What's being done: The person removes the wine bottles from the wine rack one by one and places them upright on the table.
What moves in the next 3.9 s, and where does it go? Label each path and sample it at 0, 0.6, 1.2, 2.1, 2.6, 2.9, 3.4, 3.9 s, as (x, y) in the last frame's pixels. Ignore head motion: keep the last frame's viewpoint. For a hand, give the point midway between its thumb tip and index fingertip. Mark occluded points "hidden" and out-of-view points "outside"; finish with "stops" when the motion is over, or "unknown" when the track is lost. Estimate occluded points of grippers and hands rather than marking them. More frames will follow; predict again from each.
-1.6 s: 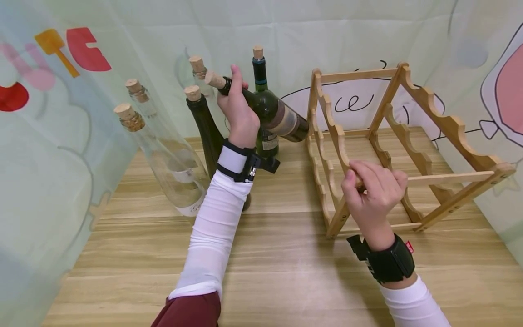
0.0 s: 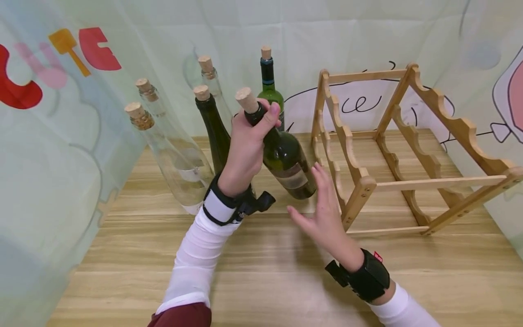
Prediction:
dark green wine bottle with brownish label: (281, 153) (285, 174) (282, 176) (270, 168) (265, 162) (261, 157) (255, 153) (253, 149)
left hand: (265, 111) (280, 138) (281, 138) (268, 127) (260, 118) (254, 114) (246, 109) (241, 106)
right hand: (291, 187) (281, 189) (275, 192) (258, 182) (255, 173) (251, 168) (246, 164) (243, 161)

